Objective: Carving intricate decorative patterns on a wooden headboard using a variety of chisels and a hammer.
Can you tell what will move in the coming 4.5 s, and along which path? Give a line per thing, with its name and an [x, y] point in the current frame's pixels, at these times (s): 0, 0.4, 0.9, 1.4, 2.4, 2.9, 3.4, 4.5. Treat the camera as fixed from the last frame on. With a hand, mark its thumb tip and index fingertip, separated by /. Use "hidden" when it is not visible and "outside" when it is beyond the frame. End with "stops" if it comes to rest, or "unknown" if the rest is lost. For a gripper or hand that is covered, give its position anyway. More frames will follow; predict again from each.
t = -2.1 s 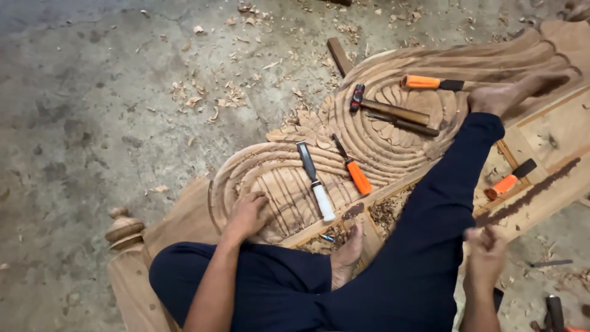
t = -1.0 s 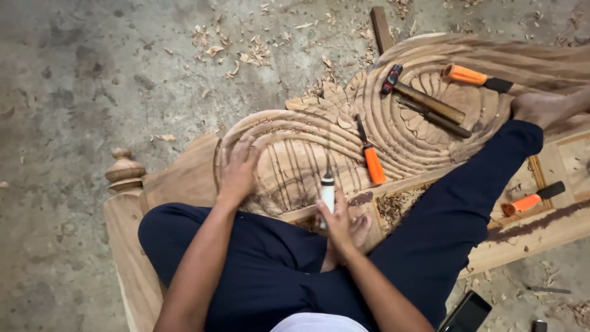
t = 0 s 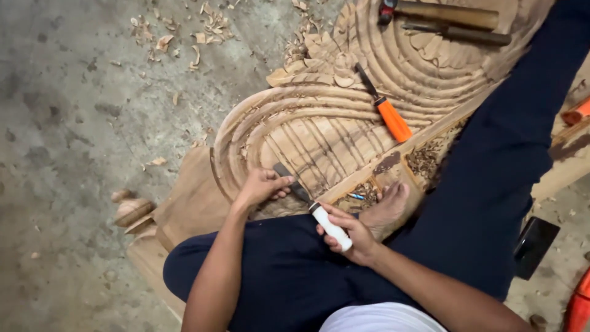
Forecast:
white-handled wide chisel: [313, 207] [313, 205] [312, 205] [309, 205] [314, 209] [306, 208] [296, 201] [305, 200]
left hand: [289, 177]/[285, 185] [288, 174]/[284, 181] [288, 175]/[285, 180] [284, 172]/[280, 179] [287, 180]/[287, 185] [283, 177]/[284, 182] [275, 170]/[272, 177] [279, 170]/[279, 176]
right hand: [329, 217]/[317, 202] [329, 214]/[317, 202] [329, 213]/[315, 201] [324, 215]/[313, 200] [329, 218]/[316, 204] [320, 218]/[309, 202] [308, 211]/[297, 197] [320, 206]/[307, 195]

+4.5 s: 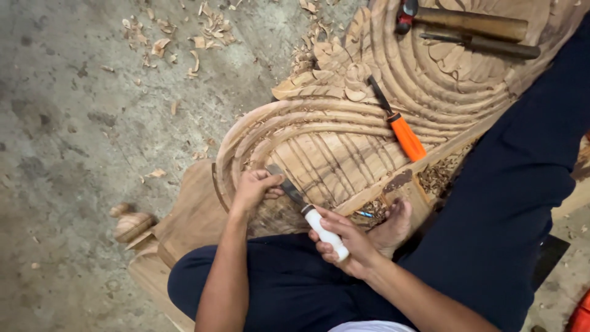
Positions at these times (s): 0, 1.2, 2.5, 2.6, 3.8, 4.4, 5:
white-handled wide chisel: [307, 210] [297, 209] [300, 183] [327, 165] [293, 202] [293, 198] [287, 190]
left hand: [279, 175]/[279, 180] [270, 172]/[271, 177] [267, 152]/[272, 162] [253, 152]/[266, 153] [275, 178]/[288, 179] [277, 174]/[289, 176] [271, 168]/[280, 164]
right hand: [322, 220]/[309, 206] [310, 225]/[302, 205] [315, 193]/[304, 187] [331, 191]/[321, 183] [283, 229]/[289, 195] [280, 225]/[284, 193] [273, 220]/[277, 184]

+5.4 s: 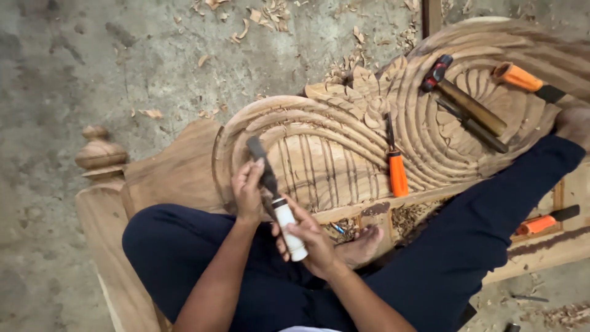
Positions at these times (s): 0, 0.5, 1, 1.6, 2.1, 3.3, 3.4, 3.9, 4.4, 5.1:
white-handled wide chisel: [277, 200] [299, 200] [297, 194] [323, 183] [323, 187] [362, 166] stops
orange-handled narrow chisel: [395, 155] [395, 155] [395, 155] [395, 155] [395, 155] [405, 157] [407, 156] [293, 196] stops
left hand: [254, 163]/[264, 167] [289, 162]/[286, 174] [289, 160]/[285, 170] [284, 155]/[291, 161] [291, 173]/[288, 166] [298, 174]/[295, 143] [296, 172]/[296, 144] [303, 167]/[291, 174] [304, 167]/[295, 177] [303, 171]/[287, 178]
right hand: [286, 224]/[281, 190] [317, 210]/[305, 216] [317, 206]/[307, 214] [330, 202]/[321, 196] [316, 214]/[332, 185] [406, 174]/[431, 158] [405, 174]/[423, 159] [292, 215]/[305, 192] [303, 213]/[303, 192] [294, 213]/[306, 190]

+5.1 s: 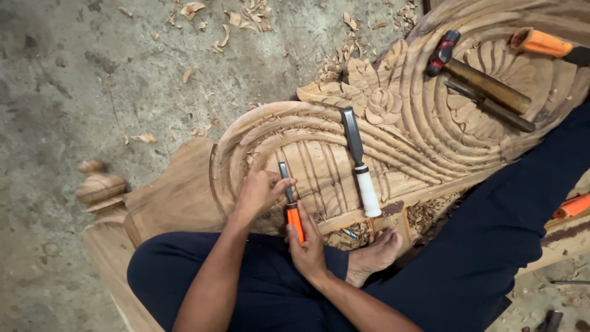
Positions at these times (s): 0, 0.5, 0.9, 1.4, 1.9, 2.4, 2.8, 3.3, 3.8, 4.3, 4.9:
orange-handled narrow chisel: [291, 206] [288, 200] [292, 196] [292, 196] [329, 169] [292, 193] [293, 196] [291, 187] [289, 191] [283, 190] [282, 184]
left hand: [293, 182]/[279, 190] [290, 174]/[284, 178] [290, 171]/[285, 179] [290, 170]/[284, 184] [272, 163]/[279, 173] [286, 176]/[282, 185] [284, 172]/[281, 181] [283, 166]/[280, 175] [284, 175]/[281, 183] [278, 170]/[277, 177] [276, 162]/[276, 167]
right hand: [289, 226]/[299, 201] [290, 216]/[300, 190] [295, 218]/[302, 193] [295, 216]/[301, 190] [316, 198]/[326, 170] [295, 216]/[299, 191] [296, 215]/[298, 191] [296, 205]/[299, 181] [297, 215]/[300, 188] [293, 212]/[296, 186] [292, 204]/[294, 178]

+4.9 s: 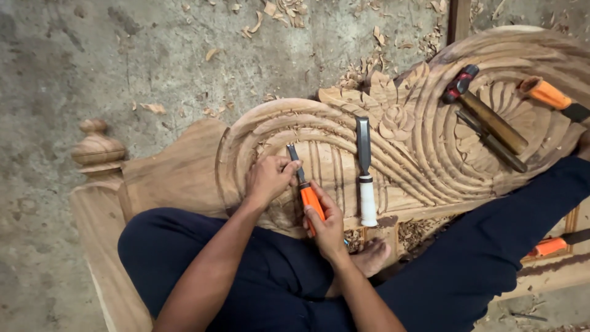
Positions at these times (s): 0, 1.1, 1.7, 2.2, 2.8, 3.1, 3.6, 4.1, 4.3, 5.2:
orange-handled narrow chisel: [304, 186] [305, 191] [303, 186] [339, 177] [304, 205] [306, 206] [306, 208] [305, 200] stops
left hand: [299, 163]/[296, 168] [300, 171]/[297, 181] [300, 168]/[297, 177] [277, 148]/[282, 146] [303, 176]/[297, 178] [304, 176]/[297, 184] [303, 172]/[299, 181] [301, 169]/[299, 177] [302, 170]/[299, 179] [296, 164]/[296, 174]
right hand: [306, 207]/[312, 182] [304, 213]/[311, 186] [306, 209]/[312, 182] [338, 204]/[343, 175] [312, 220]/[308, 201] [318, 216]/[311, 195] [318, 215]/[310, 194] [318, 211]/[310, 191] stops

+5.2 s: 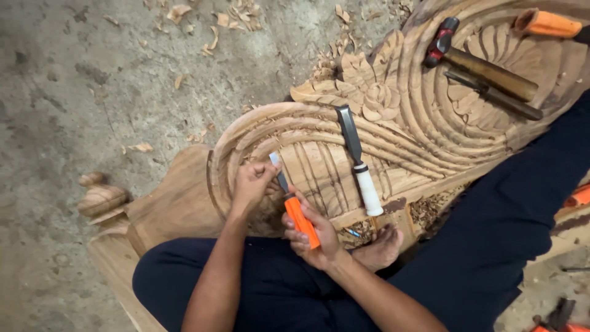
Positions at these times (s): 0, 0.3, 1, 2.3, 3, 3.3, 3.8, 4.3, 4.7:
orange-handled narrow chisel: [290, 198] [294, 201] [315, 188] [300, 189] [299, 187] [299, 184] [304, 182] [298, 185] [301, 178]
left hand: [276, 166]/[279, 174] [284, 170]/[282, 182] [272, 156]/[268, 138] [293, 167]/[292, 176] [290, 166]/[291, 177] [290, 163]/[291, 174] [294, 166]/[295, 174] [291, 164]/[293, 172] [289, 160]/[292, 170]
right hand: [305, 207]/[292, 187] [309, 210]/[295, 191] [325, 200]/[318, 176] [304, 214]/[309, 180] [306, 212]/[307, 185] [305, 207]/[307, 180] [310, 206]/[319, 179] [301, 210]/[306, 180] [305, 204]/[309, 174]

